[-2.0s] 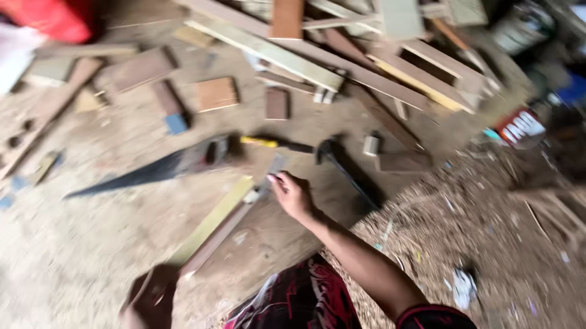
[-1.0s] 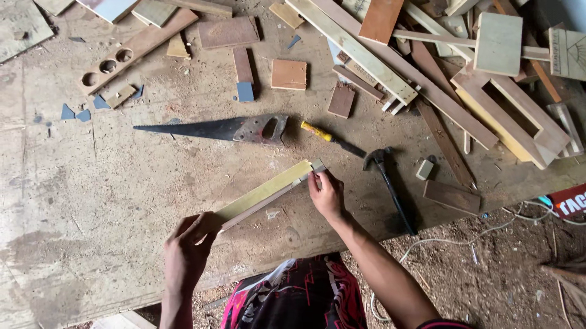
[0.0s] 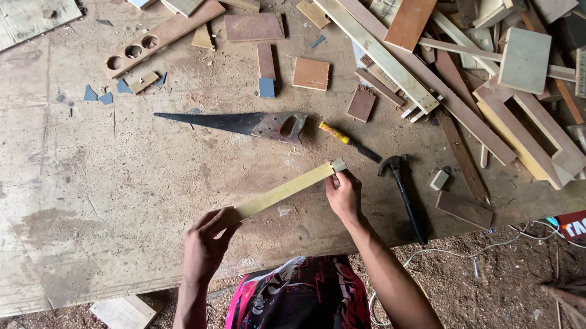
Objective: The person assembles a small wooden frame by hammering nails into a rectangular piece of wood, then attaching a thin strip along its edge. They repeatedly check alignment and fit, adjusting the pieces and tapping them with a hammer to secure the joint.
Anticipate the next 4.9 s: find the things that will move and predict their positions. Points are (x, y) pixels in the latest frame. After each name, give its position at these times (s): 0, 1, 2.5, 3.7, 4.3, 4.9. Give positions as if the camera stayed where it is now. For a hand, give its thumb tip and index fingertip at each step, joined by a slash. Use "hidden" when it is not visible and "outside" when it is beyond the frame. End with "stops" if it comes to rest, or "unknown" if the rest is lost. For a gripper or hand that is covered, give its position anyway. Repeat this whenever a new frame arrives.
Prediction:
metal try square: (337, 166) (344, 175) (216, 255) (349, 167) (343, 170) (336, 168)
right hand: (327, 174)/(328, 160) (327, 181)/(326, 176) (224, 235)/(222, 221) (327, 180)/(324, 186) (321, 181)/(319, 179) (318, 178)/(316, 174)

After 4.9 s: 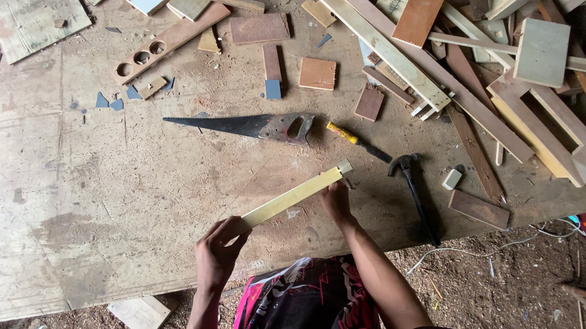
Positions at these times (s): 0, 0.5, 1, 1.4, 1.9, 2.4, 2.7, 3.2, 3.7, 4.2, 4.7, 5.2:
metal try square: (343, 168) (342, 165) (341, 165) (339, 166) (340, 166) (340, 166) (339, 166) (339, 166) (351, 165) (390, 171) (393, 166) (393, 166)
right hand: (325, 179)/(323, 174) (326, 179)/(322, 173) (326, 180)/(322, 171) (326, 181)/(324, 181) (327, 183)/(326, 189) (327, 183)/(326, 182) (327, 181)/(325, 179) (326, 180)/(322, 174) (329, 180)/(328, 191) (364, 160)/(358, 166) (322, 188)/(314, 171) (325, 189)/(314, 174)

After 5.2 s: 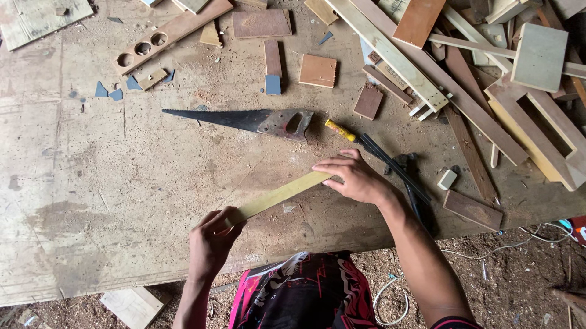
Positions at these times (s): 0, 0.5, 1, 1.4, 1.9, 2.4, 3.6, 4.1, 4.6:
right hand: (324, 186)/(314, 171) (325, 187)/(315, 176) (322, 190)/(317, 178) (291, 204)/(285, 202) (285, 204)/(276, 205) (283, 195)/(277, 198) (284, 194)/(270, 197) (285, 192)/(275, 196) (297, 195)/(284, 176)

